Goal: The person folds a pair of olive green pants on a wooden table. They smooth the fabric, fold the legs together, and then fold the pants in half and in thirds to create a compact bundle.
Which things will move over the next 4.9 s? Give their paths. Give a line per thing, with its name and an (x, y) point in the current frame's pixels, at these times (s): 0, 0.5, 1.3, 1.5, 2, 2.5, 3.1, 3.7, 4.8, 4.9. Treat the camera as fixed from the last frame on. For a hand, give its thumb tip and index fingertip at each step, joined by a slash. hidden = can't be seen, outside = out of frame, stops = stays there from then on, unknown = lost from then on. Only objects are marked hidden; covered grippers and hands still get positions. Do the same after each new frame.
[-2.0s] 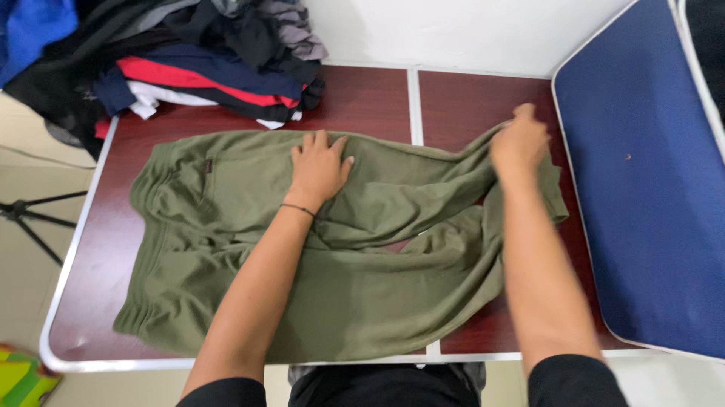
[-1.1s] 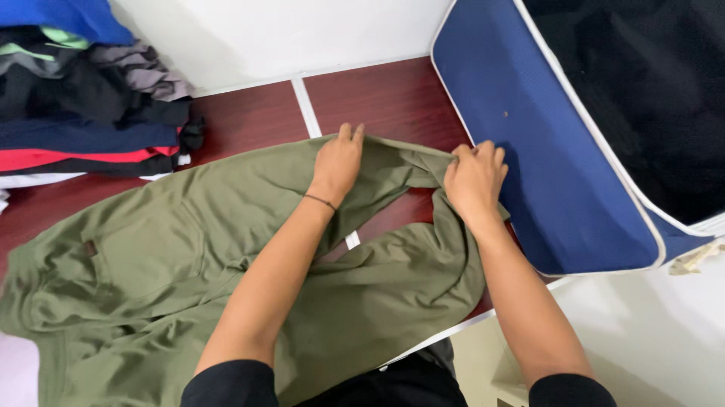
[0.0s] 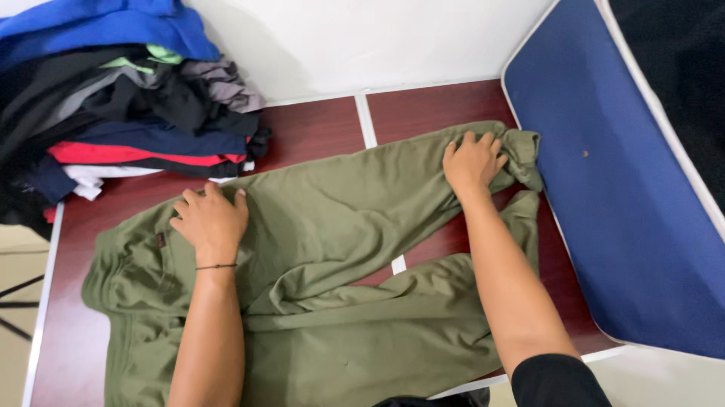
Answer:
olive green pants: (306, 260) (293, 262) (297, 272) (296, 279) (293, 295) (288, 290) (287, 285) (286, 296) (298, 296) (295, 299)
left hand: (242, 195)/(212, 192) (202, 216)/(178, 191) (312, 227)/(288, 193) (316, 248)/(283, 209) (312, 290)/(284, 213) (241, 216)/(216, 190) (209, 196)/(197, 175) (217, 216)/(193, 196) (158, 214)/(150, 213) (147, 214)/(141, 209)
right hand: (453, 142)/(471, 136) (460, 141)/(469, 122) (358, 187)/(350, 169) (373, 181)/(364, 163) (364, 211)/(361, 176) (343, 186)/(348, 150) (388, 154)/(392, 141) (392, 180)/(394, 155) (399, 153)/(401, 147) (404, 147)/(404, 144)

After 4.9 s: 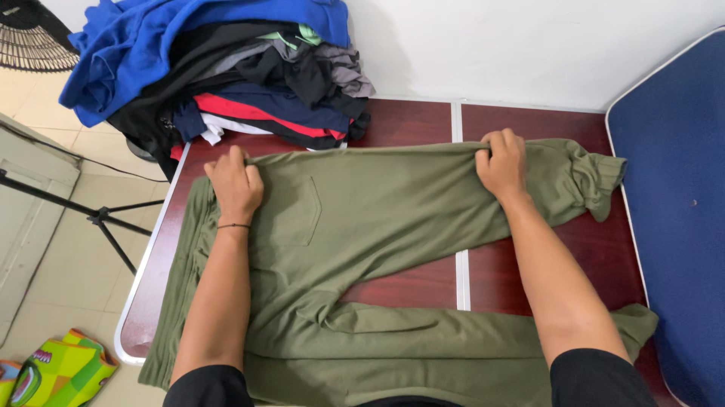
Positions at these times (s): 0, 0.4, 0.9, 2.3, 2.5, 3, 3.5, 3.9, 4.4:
olive green pants: (357, 266) (343, 233) (335, 230) (362, 210) (366, 218) (337, 224) (308, 243) (313, 243) (317, 237)
left hand: (250, 163)/(246, 159) (235, 124)/(225, 123) (338, 197)/(321, 174) (350, 224)/(349, 216) (360, 233)/(350, 226) (255, 186)/(236, 170) (230, 200)/(210, 173) (254, 197)/(233, 173) (311, 205)/(297, 176)
right hand: (485, 146)/(485, 143) (485, 110)/(488, 96) (385, 184)/(390, 163) (582, 184)/(569, 165) (577, 172)/(571, 155) (404, 176)/(404, 154) (301, 225)/(296, 188) (334, 210)/(329, 176) (430, 186)/(435, 156)

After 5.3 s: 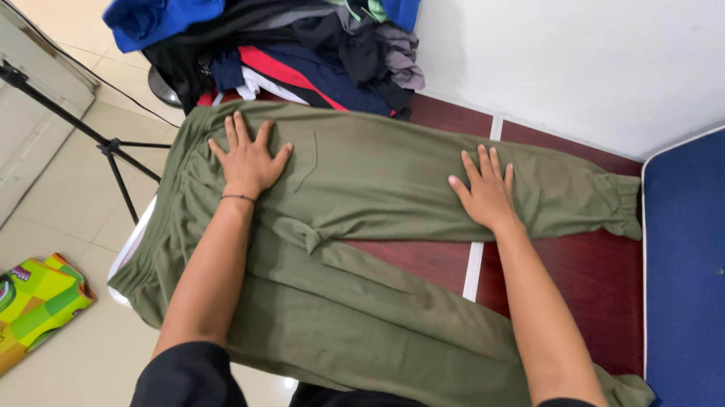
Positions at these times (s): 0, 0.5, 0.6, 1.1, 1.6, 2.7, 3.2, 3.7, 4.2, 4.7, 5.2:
left hand: (288, 149)/(268, 123) (295, 142)/(279, 118) (321, 146)/(309, 121) (259, 136)/(243, 108) (292, 144)/(276, 119) (304, 130)/(306, 120) (300, 111)/(299, 87) (325, 175)/(320, 149) (268, 159)/(262, 133) (286, 149)/(276, 131) (329, 170)/(326, 138)
right hand: (451, 180)/(465, 153) (442, 190)/(457, 153) (425, 184)/(433, 147) (463, 179)/(479, 150) (473, 181)/(492, 158) (416, 146)/(415, 143) (406, 124)/(411, 107) (381, 194)/(379, 171) (468, 184)/(482, 156) (482, 187)/(502, 160) (419, 182)/(430, 151)

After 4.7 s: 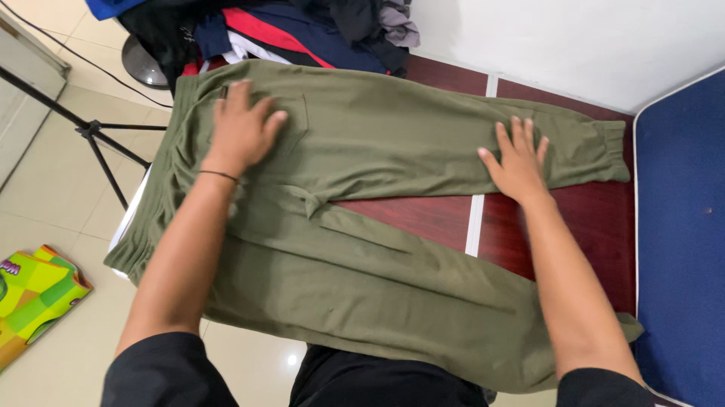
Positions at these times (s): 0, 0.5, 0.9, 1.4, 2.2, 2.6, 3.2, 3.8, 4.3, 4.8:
olive green pants: (340, 192) (336, 198) (341, 195) (352, 194) (360, 213) (366, 204) (366, 192) (369, 199) (363, 195) (388, 195)
left hand: (282, 117)/(270, 99) (327, 138)/(322, 106) (264, 122)/(250, 89) (368, 207)/(379, 177) (374, 239)/(386, 215) (376, 208)/(381, 197) (352, 201)/(347, 186) (340, 203)/(354, 190) (497, 253)/(495, 236) (534, 247)/(528, 236)
right hand: (482, 152)/(501, 123) (418, 148)/(428, 116) (517, 146)/(536, 125) (475, 243)/(479, 201) (421, 264)/(416, 235) (440, 233)/(447, 230) (448, 221)/(456, 210) (483, 243)/(490, 233) (563, 292)/(575, 282) (613, 278)/(612, 267)

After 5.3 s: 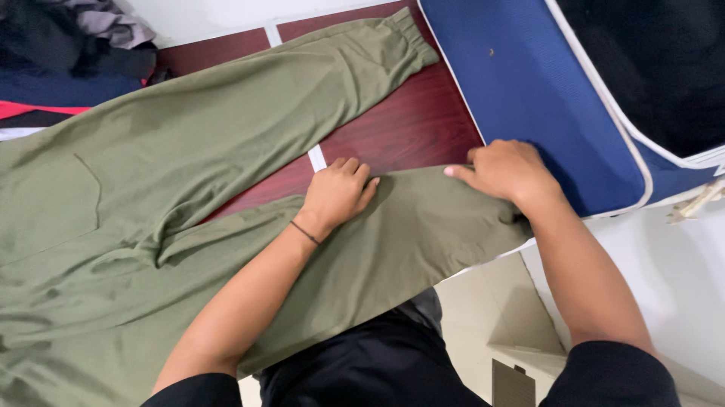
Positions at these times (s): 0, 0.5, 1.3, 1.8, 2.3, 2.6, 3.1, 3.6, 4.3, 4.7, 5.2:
olive green pants: (204, 209) (194, 214) (190, 232) (173, 240) (166, 237) (165, 237) (179, 238) (183, 235) (192, 224) (188, 219) (192, 230)
left hand: (377, 181)/(361, 179) (363, 183)/(348, 166) (137, 205)/(112, 193) (113, 258)/(112, 239) (94, 240)/(100, 235) (92, 238)/(99, 237) (17, 242)/(8, 238) outside outside outside (24, 198)/outside
right hand: (449, 171)/(475, 167) (450, 157)/(463, 150) (349, 181)/(353, 167) (162, 258)/(143, 227) (165, 213)/(163, 210) (157, 242)/(145, 214) (176, 217)/(166, 208) (124, 260)/(104, 228) (85, 243)/(69, 208) (34, 230)/(4, 194) (48, 199)/(12, 169)

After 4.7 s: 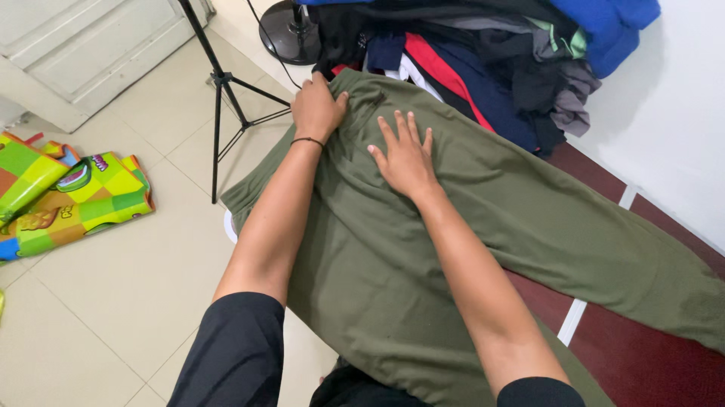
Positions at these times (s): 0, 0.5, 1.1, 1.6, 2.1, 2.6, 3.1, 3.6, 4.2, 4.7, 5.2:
olive green pants: (442, 232) (430, 237) (439, 234) (444, 245) (439, 247) (425, 244) (412, 241) (413, 236) (418, 229) (432, 238) (424, 239)
left hand: (344, 96)/(321, 81) (375, 121)/(374, 79) (379, 124)/(363, 81) (372, 134)/(371, 100) (402, 152)/(399, 123) (376, 142)/(375, 114) (375, 132)/(372, 101) (436, 181)/(445, 153) (364, 132)/(361, 98) (497, 250)/(497, 236) (489, 242)/(493, 224)
right hand: (372, 150)/(383, 118) (390, 137)/(396, 105) (408, 172)/(422, 144) (440, 215)/(454, 181) (483, 220)/(511, 193) (454, 216)/(483, 183) (542, 232)/(568, 206) (482, 208)/(507, 181) (605, 265)/(649, 254) (546, 259)/(565, 240) (555, 264)/(582, 239)

